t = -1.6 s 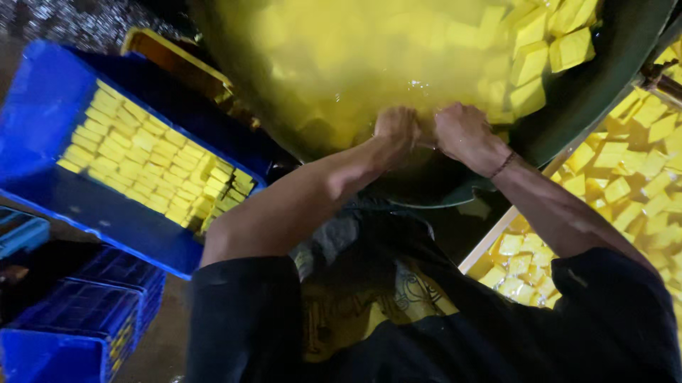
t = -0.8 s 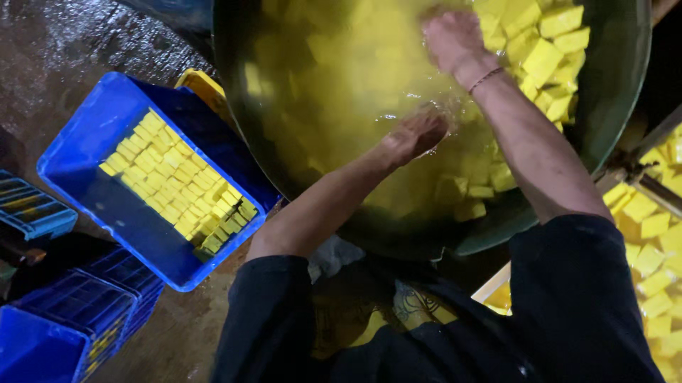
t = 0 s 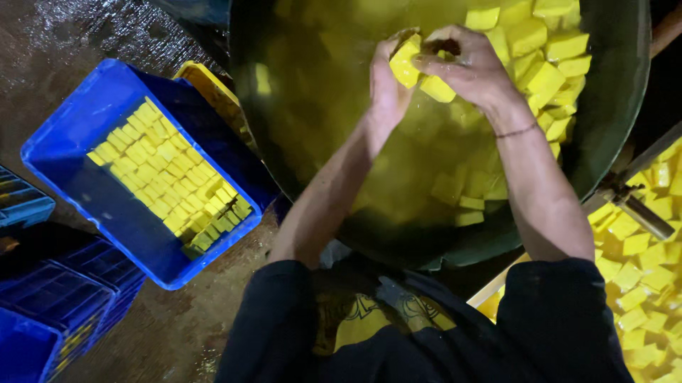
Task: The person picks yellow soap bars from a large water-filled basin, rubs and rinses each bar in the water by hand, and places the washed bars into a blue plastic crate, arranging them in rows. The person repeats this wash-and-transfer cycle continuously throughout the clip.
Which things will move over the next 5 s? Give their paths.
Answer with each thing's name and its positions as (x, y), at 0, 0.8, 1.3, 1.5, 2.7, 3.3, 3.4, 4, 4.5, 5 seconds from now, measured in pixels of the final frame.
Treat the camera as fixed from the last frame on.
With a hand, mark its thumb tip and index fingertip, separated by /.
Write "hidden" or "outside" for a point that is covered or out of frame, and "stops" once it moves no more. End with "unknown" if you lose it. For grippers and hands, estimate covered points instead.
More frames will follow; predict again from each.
stack of yellow soap bars: (407, 62) (301, 44) (201, 124) (230, 162) (231, 208) hidden hidden hidden hidden hidden
left hand: (390, 40)/(412, 30) (263, 38)/(289, 5) (169, 125)/(181, 96) (217, 142)/(226, 119) (228, 219)/(228, 219) (391, 170)/(406, 155) (389, 175)/(393, 171) (351, 177)/(352, 174) (424, 67)/(429, 68) (417, 34)/(420, 3)
right hand: (421, 63)/(430, 46) outside (283, 73)/(262, 42) (221, 187)/(196, 155) (216, 212)/(218, 194) (461, 180)/(459, 160) (461, 174)/(465, 172) (469, 91)/(465, 82) (446, 19)/(445, 8) (466, 34)/(469, 5)

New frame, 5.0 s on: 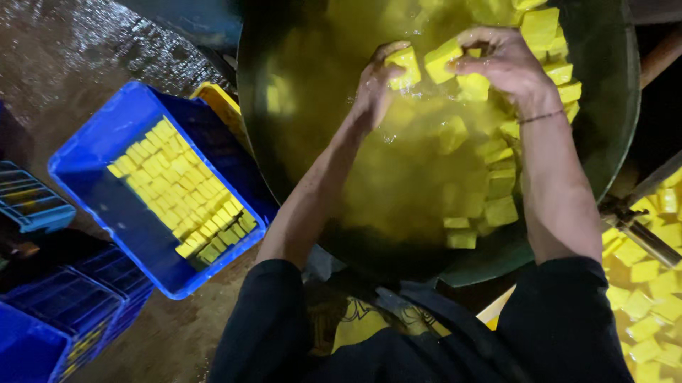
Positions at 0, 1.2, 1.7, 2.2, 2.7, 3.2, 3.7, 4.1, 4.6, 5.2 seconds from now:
stack of yellow soap bars: (403, 67) (311, 50) (226, 93) (232, 158) (231, 201) (238, 202) hidden hidden hidden hidden
left hand: (405, 67)/(408, 40) (275, 51)/(296, 30) (192, 103)/(202, 64) (222, 145)/(237, 123) (211, 180)/(235, 165) (208, 190)/(225, 186) (213, 172)/(202, 171) (385, 158)/(401, 134) (398, 139)/(407, 110) (382, 73)/(374, 65)
right hand: (448, 69)/(451, 43) (398, 64)/(412, 54) (389, 57)/(380, 43) (222, 171)/(221, 153) (213, 216)/(205, 195) (235, 208)/(243, 180) (219, 234)/(220, 206) (433, 160)/(447, 139) (440, 140)/(443, 121) (397, 48)/(399, 42)

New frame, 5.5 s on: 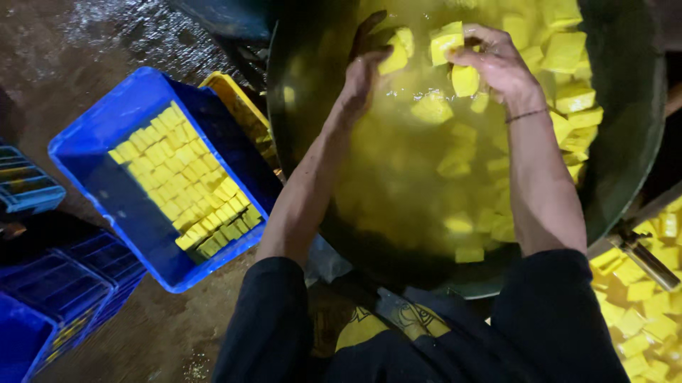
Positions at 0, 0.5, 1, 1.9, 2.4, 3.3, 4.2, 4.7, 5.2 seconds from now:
stack of yellow soap bars: (394, 51) (421, 67) (360, 33) (256, 88) (244, 156) (231, 213) hidden hidden hidden
stack of yellow soap bars: hidden hidden hidden hidden hidden hidden hidden (399, 139) (411, 124)
left hand: (389, 39)/(393, 26) (400, 42)/(422, 38) (315, 17)/(342, 4) (216, 89)/(241, 63) (241, 137)/(255, 118) (254, 232)/(237, 224) (374, 145)/(389, 128) (385, 143)/(386, 136) (409, 131)/(411, 121)
right hand: (445, 56)/(446, 43) (418, 62)/(427, 40) (416, 81)/(417, 69) (349, 122)/(342, 101) (219, 175)/(213, 147) (209, 219)/(216, 198) (468, 201)/(476, 190) (470, 124)/(466, 117) (430, 78)/(438, 60)

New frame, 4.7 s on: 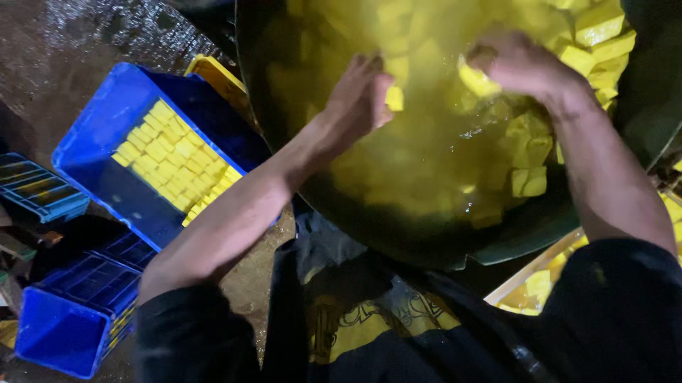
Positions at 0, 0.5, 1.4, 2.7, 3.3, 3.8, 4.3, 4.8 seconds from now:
stack of yellow soap bars: (393, 98) (405, 79) (429, 46) (419, 47) (386, 15) (387, 13) (405, 17) outside
left hand: (379, 105)/(379, 97) (404, 88)/(405, 75) (411, 17)/(432, 12) (394, 13)/(419, 9) outside outside outside outside
right hand: (472, 68)/(467, 61) (421, 22)/outside (444, 31)/(450, 1) (422, 67)/(420, 18) outside outside (411, 13)/outside outside

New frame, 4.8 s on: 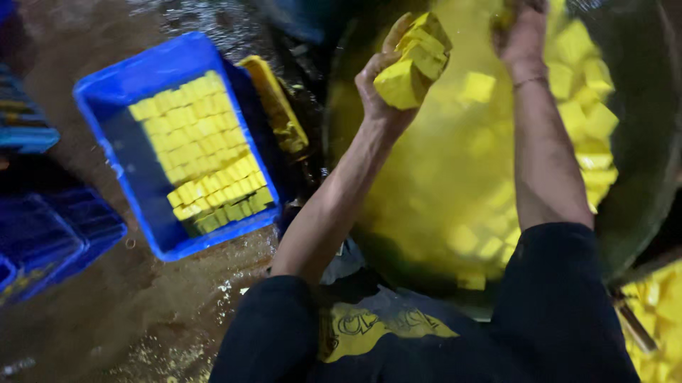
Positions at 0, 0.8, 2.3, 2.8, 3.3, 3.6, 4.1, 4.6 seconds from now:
stack of yellow soap bars: (412, 62) (280, 167) hidden hidden hidden hidden hidden hidden
stack of yellow soap bars: hidden hidden hidden hidden (462, 153) (463, 145) (474, 129) (425, 81)
left hand: (391, 57)/(406, 16) (288, 157)/(295, 136) (392, 217)/(402, 209) (378, 231)/(380, 230) (466, 155)/(468, 139) (470, 158)/(472, 139) (468, 101)/(483, 95) (396, 73)/(418, 65)
right hand: outside (257, 197)/(266, 140) (453, 236)/(468, 212) (457, 246)/(464, 244) (486, 102)/(503, 109) (486, 91)/(485, 99) (486, 135)/(492, 120) (451, 69)/(451, 51)

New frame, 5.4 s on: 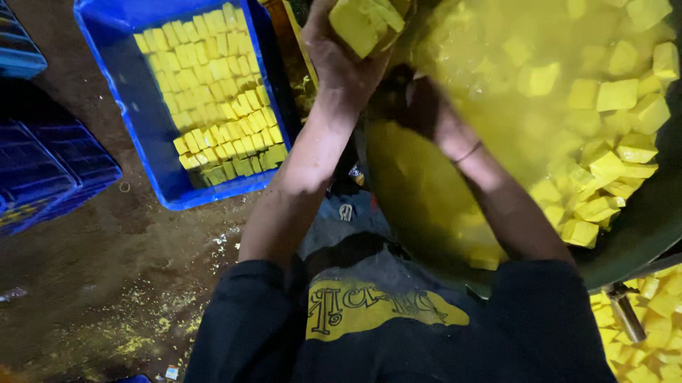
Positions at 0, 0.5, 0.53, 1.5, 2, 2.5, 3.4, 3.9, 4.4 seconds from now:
stack of yellow soap bars: (368, 21) (337, 47) (338, 51) (212, 111) (225, 124) hidden hidden hidden hidden
left hand: outside (312, 36)/(330, 9) (314, 40)/(332, 13) (204, 115)/(219, 105) (236, 152)/(214, 134) (364, 131)/(364, 108) (452, 188)/(471, 175) (434, 96)/(440, 96) (458, 84)/(469, 72)
right hand: (400, 88)/(402, 82) (424, 106)/(424, 83) (419, 110)/(420, 87) (192, 96)/(194, 100) (217, 109)/(230, 101) (394, 196)/(411, 165) (520, 172)/(514, 160) (489, 79)/(511, 67) (549, 85)/(538, 77)

